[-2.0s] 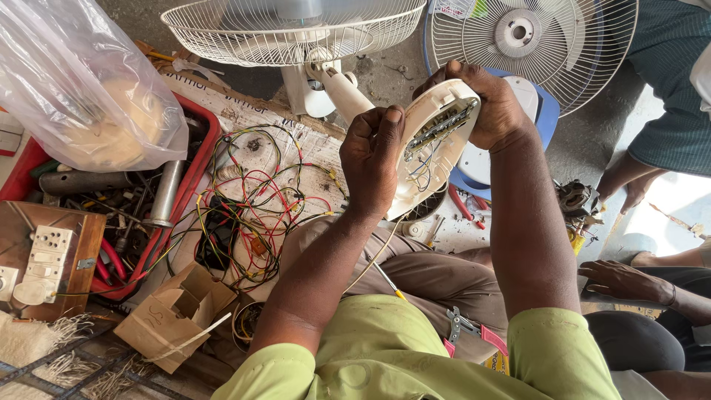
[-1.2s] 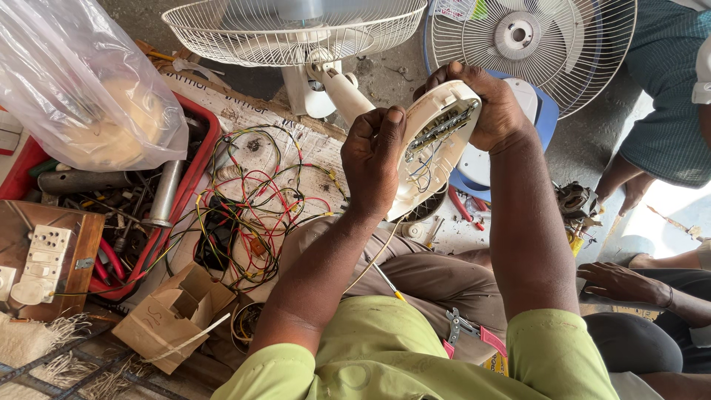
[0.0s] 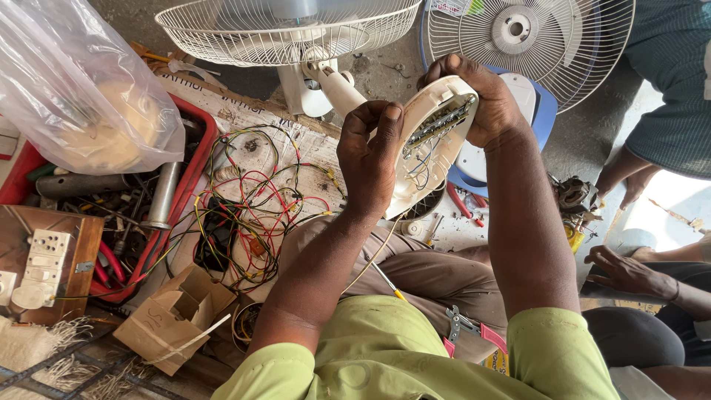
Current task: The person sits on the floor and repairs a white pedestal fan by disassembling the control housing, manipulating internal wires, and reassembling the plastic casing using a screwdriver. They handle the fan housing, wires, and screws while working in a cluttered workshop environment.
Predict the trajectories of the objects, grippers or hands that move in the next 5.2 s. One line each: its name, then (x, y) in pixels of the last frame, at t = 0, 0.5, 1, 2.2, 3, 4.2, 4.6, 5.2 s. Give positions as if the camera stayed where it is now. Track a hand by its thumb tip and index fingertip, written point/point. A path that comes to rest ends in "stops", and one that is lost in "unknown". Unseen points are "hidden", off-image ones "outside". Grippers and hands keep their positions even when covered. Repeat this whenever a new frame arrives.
white pedestal fan: (348, 98) (349, 98) (349, 98) (349, 101) (350, 101) (385, 114) (336, 137) (380, 101)
left hand: (391, 118)/(392, 112) (389, 116)/(393, 113) (390, 115)/(394, 112) (390, 117)/(395, 115) (390, 117)/(397, 115) (295, 193)/(280, 177) outside (41, 260)/(15, 274)
right hand: (456, 61)/(436, 77) (455, 63)/(438, 73) (456, 62)/(437, 80) (456, 63)/(437, 81) (457, 61)/(444, 77) (450, 113)/(438, 105) (463, 105)/(433, 116) (526, 219)/(520, 219)

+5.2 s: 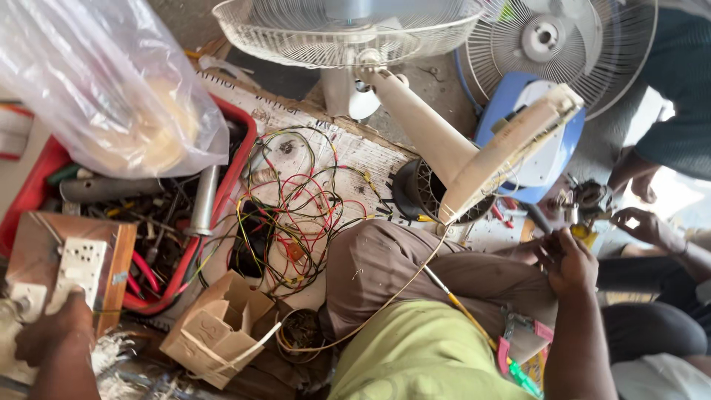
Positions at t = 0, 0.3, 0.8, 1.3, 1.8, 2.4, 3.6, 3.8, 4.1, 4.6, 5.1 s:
white plastic base cover plate: (535, 144) (535, 144) (535, 144) (528, 139) (537, 161) (689, 258) (661, 265) (653, 265) (638, 260) (638, 263) (631, 258)
white electrical plug: hidden hidden (210, 175) (351, 186) (342, 187) (332, 188) stops
left hand: (64, 293)/(36, 309) (64, 289)/(38, 317) (224, 182)/(211, 182) (367, 200)/(358, 193) (433, 233)/(420, 211) (502, 282)/(491, 218) (513, 297)/(510, 230) (505, 284)/(515, 244) (510, 277)/(521, 258) (515, 288)/(520, 277) (516, 277)/(523, 272)
right hand: (564, 230)/(556, 229) (559, 236)/(553, 235) (539, 212)/(542, 211) (529, 172)/(533, 179) (554, 175)/(564, 176) outside unknown

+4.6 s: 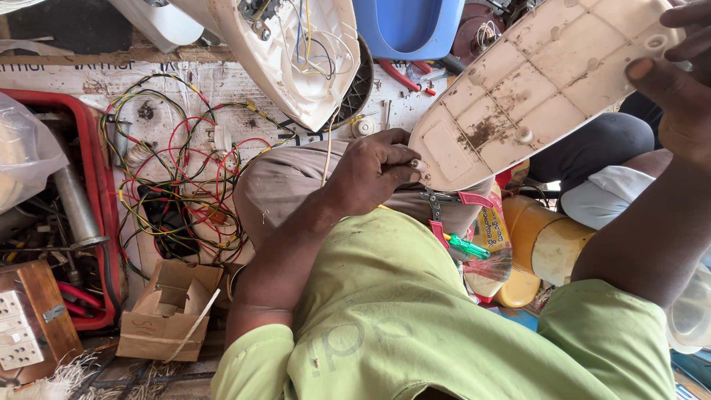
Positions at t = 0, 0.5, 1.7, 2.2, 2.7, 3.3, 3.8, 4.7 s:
white plastic base cover plate: (539, 89) (534, 85) (494, 76) (518, 47) (486, 72) (380, 155) (383, 132) (425, 71)
left hand: (415, 175)/(419, 160) (413, 163)/(421, 153) (77, 125)/(86, 114) (285, 188)/(268, 144) (393, 170)/(356, 111) (349, 123)/(348, 109) (354, 84)/(346, 73) (280, 119)/(262, 98)
right hand: (639, 74)/(671, 74) (631, 60)/(630, 40) outside (632, 13)/outside (582, 15)/outside (461, 43)/(456, 37) (378, 188)/(426, 73) (375, 149)/(387, 69)

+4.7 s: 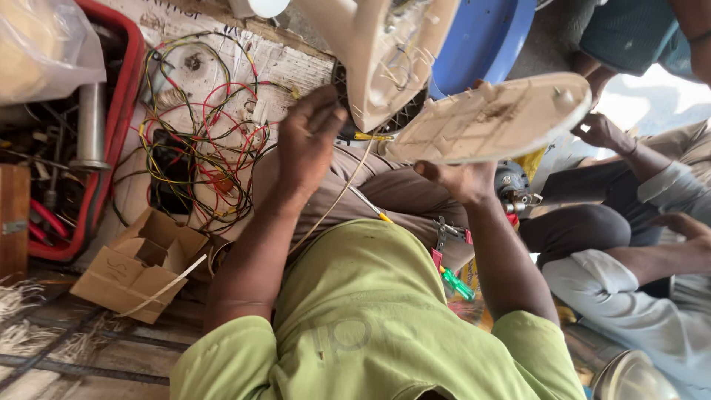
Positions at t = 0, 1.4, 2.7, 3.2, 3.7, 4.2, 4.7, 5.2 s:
white pedestal fan: (358, 39) (358, 39) (358, 39) (358, 39) (358, 39) (362, 9) (368, 6) (351, 12)
white plastic base cover plate: (489, 119) (351, 171) (270, 153) (373, 168) (469, 105) (467, 72) (552, 107) (548, 129)
left hand: (343, 113)/(333, 89) (353, 196)/(348, 170) (278, 182)/(269, 162) (380, 198)/(380, 183) (465, 157)/(462, 105) (429, 116)/(391, 12) (422, 139)/(416, 127) (454, 118)/(437, 60)
right hand: (413, 171)/(449, 107) (438, 124)/(441, 105) (445, 137)/(448, 132) (366, 247)/(424, 154) (407, 175)/(503, 106) (403, 153)/(502, 77) (467, 169)/(520, 103) (468, 181)/(523, 117)

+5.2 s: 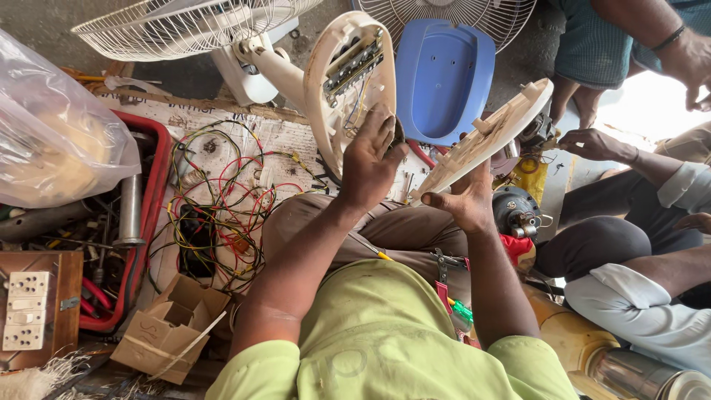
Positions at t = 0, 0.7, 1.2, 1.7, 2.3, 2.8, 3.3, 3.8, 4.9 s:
white pedestal fan: (294, 83) (289, 85) (281, 81) (287, 81) (284, 82) (277, 81) (275, 80) (287, 80) (291, 78)
white plastic base cover plate: (485, 139) (484, 138) (518, 137) (575, 139) (522, 130) (554, 123) (547, 117) (563, 105) hidden
left hand: (401, 147)/(376, 103) (402, 175)/(371, 136) (379, 154)/(346, 123) (386, 144)/(349, 116) (388, 122)/(378, 115) (384, 123)/(371, 116) (386, 120)/(369, 114) (409, 161)/(384, 131) (347, 178)/(332, 155)
right hand: (427, 198)/(466, 134) (426, 201)/(466, 134) (454, 197)/(473, 143) (501, 189)/(520, 141) (475, 204)/(539, 127) (500, 200)/(571, 123) (506, 196)/(553, 117) (512, 192)/(567, 105) (564, 95)/(609, 57)

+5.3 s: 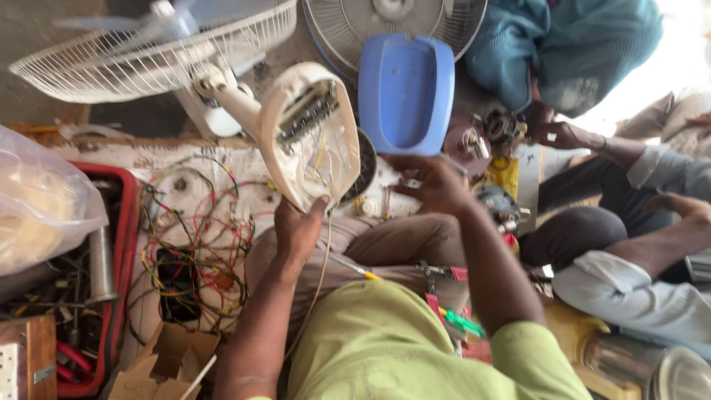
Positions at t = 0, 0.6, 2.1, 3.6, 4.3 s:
white pedestal fan: (253, 114) (253, 109) (248, 75) (240, 70) (250, 71)
left hand: (324, 196)/(313, 180) (325, 194)/(319, 183) (331, 183)/(321, 166) (327, 187)/(316, 167) (336, 189)/(318, 158)
right hand: (395, 187)/(391, 157) (338, 165)/(365, 124) (314, 160)/(323, 150) (319, 151)/(325, 141) (517, 128)/(520, 122)

